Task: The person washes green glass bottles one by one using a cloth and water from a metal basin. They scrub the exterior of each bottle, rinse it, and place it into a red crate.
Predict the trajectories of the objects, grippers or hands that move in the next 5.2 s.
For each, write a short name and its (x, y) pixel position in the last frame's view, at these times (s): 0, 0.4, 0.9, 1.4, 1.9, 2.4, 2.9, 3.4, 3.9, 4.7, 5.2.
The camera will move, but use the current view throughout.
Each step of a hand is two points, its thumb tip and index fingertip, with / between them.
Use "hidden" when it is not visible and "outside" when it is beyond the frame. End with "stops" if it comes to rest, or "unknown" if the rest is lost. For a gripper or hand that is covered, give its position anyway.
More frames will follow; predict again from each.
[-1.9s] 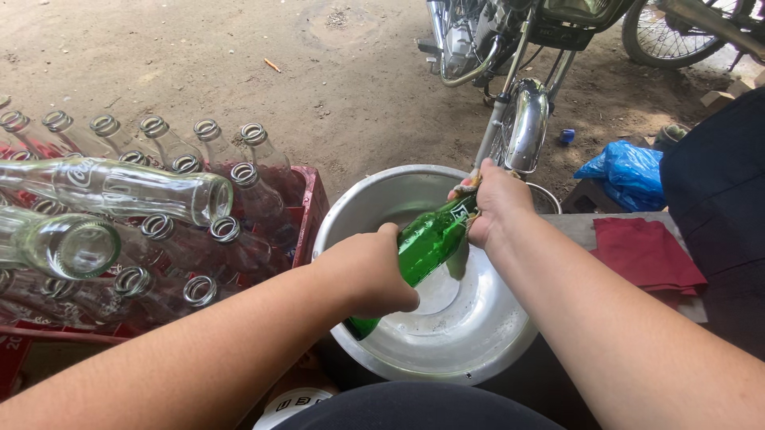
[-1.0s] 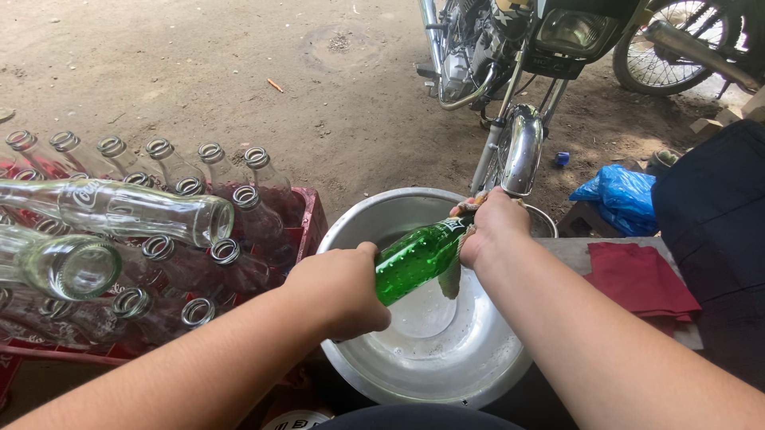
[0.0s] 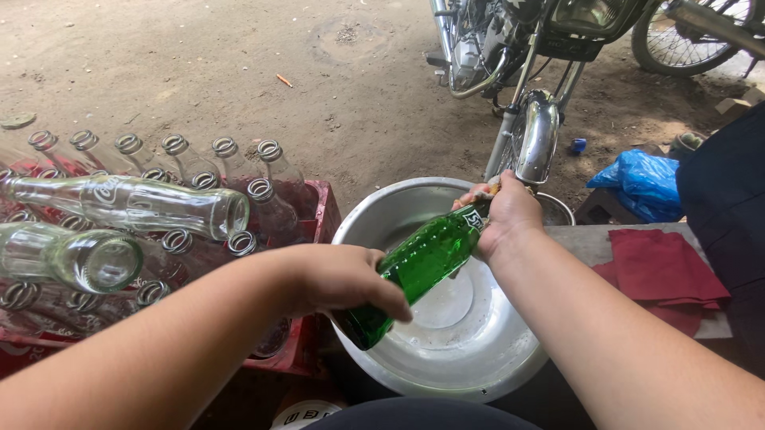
green glass Sprite bottle: (418, 265) (406, 271) (385, 279) (365, 279) (363, 268) (372, 261) (394, 248) (410, 267) (408, 270) (417, 268) (419, 262)
yellow and white striped cloth: (485, 201) (474, 194) (461, 236) (441, 251) (410, 329) (449, 261) (411, 252) (428, 264) (449, 244) (468, 232) (467, 219)
left hand: (415, 316)/(409, 304) (411, 295)/(410, 305) (397, 311)/(379, 296) (378, 303)/(359, 285) (381, 287)/(362, 278) (388, 247)/(396, 279) (417, 256)/(377, 247) (432, 317)/(389, 243) (414, 299)/(422, 297) (424, 306)/(417, 307) (419, 309)/(414, 299)
right hand: (509, 169)/(492, 184) (493, 164)/(480, 179) (460, 190)/(465, 197) (418, 312)/(425, 246) (428, 335)/(418, 316) (464, 246)/(437, 242) (420, 216)/(381, 201) (413, 215)/(411, 230) (442, 196)/(426, 211) (479, 171)/(446, 188) (471, 159)/(445, 179)

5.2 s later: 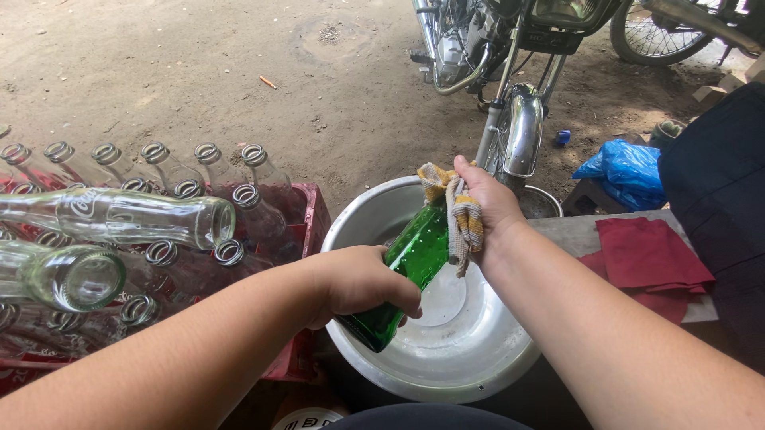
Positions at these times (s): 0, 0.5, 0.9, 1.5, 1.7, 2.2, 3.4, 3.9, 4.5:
green glass Sprite bottle: (412, 260) (414, 265) (419, 263) (407, 262) (401, 264) (416, 280) (423, 241) (435, 229) (386, 216)
yellow and white striped cloth: (459, 215) (458, 218) (472, 210) (426, 235) (416, 246) (450, 235) (419, 234) (426, 244) (405, 231)
left hand: (414, 308)/(409, 297) (403, 323)/(383, 272) (431, 298)/(426, 302) (406, 310)/(375, 268) (410, 312)/(373, 270) (423, 327)/(410, 308) (428, 293)/(408, 285) (396, 263)/(402, 262) (361, 137)/(382, 180)
right hand: (461, 155)/(437, 176) (482, 160)/(456, 179) (485, 144)/(450, 167) (433, 192)/(429, 198) (412, 202)/(409, 213) (473, 191)/(451, 209) (410, 191)/(403, 205) (412, 198)/(432, 192) (380, 253)/(406, 211)

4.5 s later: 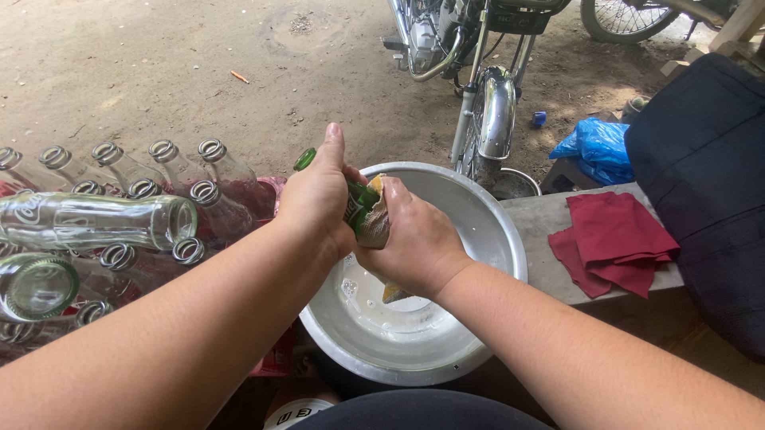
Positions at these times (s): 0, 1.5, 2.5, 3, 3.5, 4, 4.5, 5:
green glass Sprite bottle: (357, 207) (374, 184) (402, 206) (410, 224) (405, 220) (367, 198) (360, 195) (394, 213)
yellow and white striped cloth: (378, 221) (436, 260) (446, 245) (445, 254) (447, 251) (431, 261) (424, 252) (445, 261)
left hand: (327, 126)/(352, 170) (354, 90)/(347, 124) (432, 204)/(425, 192) (443, 236)/(442, 214) (435, 234)/(432, 218) (370, 155)/(371, 156) (373, 175)/(369, 159) (422, 238)/(416, 207)
right hand: (353, 244)/(378, 200) (440, 197)/(408, 218) (454, 184)/(447, 197) (431, 177)/(403, 176) (448, 188)/(433, 195) (441, 182)/(406, 210) (426, 184)/(397, 205) (435, 196)/(423, 219)

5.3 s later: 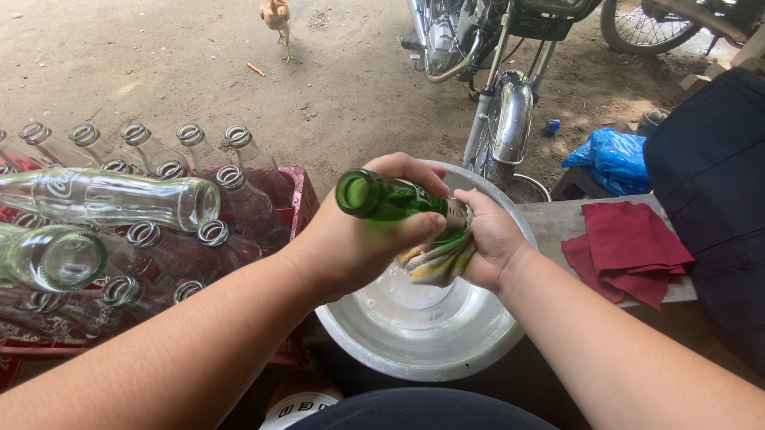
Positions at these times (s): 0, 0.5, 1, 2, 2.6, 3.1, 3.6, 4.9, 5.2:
green glass Sprite bottle: (409, 207) (377, 200) (378, 207) (328, 214) (312, 221) (326, 225) (345, 221) (381, 144) (387, 144)
yellow and white striped cloth: (442, 253) (451, 234) (466, 249) (427, 245) (396, 290) (424, 273) (365, 232) (433, 255) (448, 233)
left hand: (443, 227)/(445, 199) (376, 149)/(398, 169) (375, 176)/(389, 165) (341, 205)/(340, 189) (328, 212)/(330, 197) (336, 209)/(330, 197) (363, 195)/(359, 186) (437, 192)/(428, 184) (431, 185)/(419, 172)
right hand: (450, 188)/(417, 192) (484, 170)/(442, 179) (473, 172)/(434, 194) (408, 286)/(444, 220) (407, 312)/(384, 284) (427, 247)/(415, 254) (377, 203)/(343, 199) (446, 185)/(419, 200) (437, 185)/(430, 204)

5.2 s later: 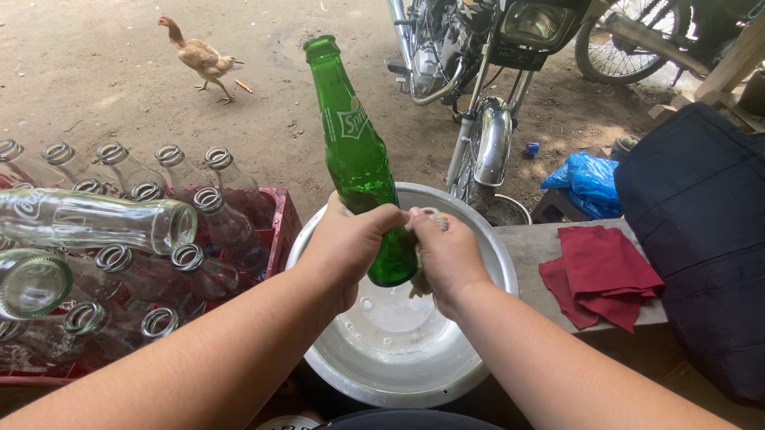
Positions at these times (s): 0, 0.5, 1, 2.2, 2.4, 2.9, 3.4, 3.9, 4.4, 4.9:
green glass Sprite bottle: (362, 170) (369, 186) (397, 240) (389, 260) (381, 267) (390, 260) (400, 271) stops
yellow and white striped cloth: (424, 257) (380, 200) (431, 200) (445, 206) (439, 216) (450, 205) (446, 221) (452, 217) (443, 244) (443, 243)
left hand: (406, 212)/(395, 197) (353, 159)/(388, 182) (403, 199)/(421, 251) (381, 283)/(389, 297) (387, 312)/(385, 299) (388, 293)/(389, 297) (397, 323)/(378, 304) (416, 314)/(401, 307) (423, 311)/(408, 313) (423, 304)/(412, 299)
right hand: (414, 209)/(408, 227) (376, 193)/(392, 148) (422, 147)/(410, 163) (464, 157)/(447, 172) (459, 169)/(445, 183) (473, 161)/(461, 176) (468, 183)/(457, 199) (463, 170)/(451, 185) (438, 196)/(430, 209) (444, 194)/(431, 207)

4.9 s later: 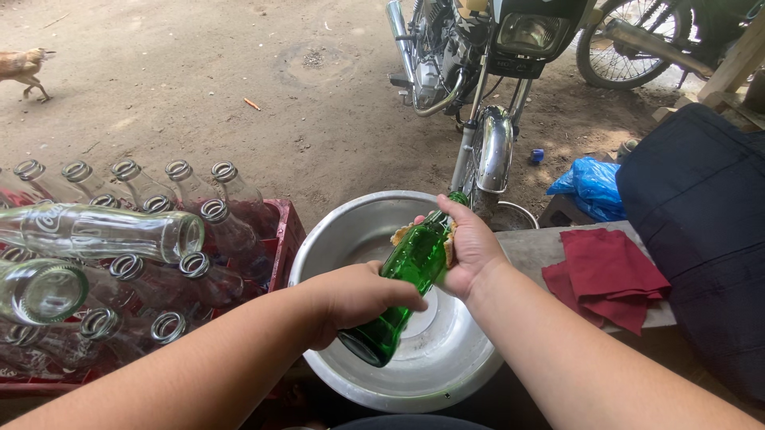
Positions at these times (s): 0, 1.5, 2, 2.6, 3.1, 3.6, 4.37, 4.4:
green glass Sprite bottle: (406, 275) (407, 242) (392, 243) (369, 244) (395, 242) (378, 244) (388, 265) (386, 264)
yellow and white striped cloth: (445, 245) (424, 245) (407, 241) (419, 256) (455, 294) (453, 291) (424, 312) (423, 312)
left hand: (423, 302)/(414, 298) (425, 244)/(420, 291) (393, 194)/(399, 216) (337, 188)/(357, 208) (367, 186)/(385, 200) (358, 187)/(370, 210) (393, 252)/(395, 244) (390, 251)/(393, 244)
right hand: (444, 197)/(432, 210) (406, 205)/(389, 223) (365, 265)/(386, 217) (409, 258)/(416, 230) (460, 243)/(444, 253) (454, 245)/(442, 247) (426, 255)/(415, 274) (424, 255)/(414, 274)

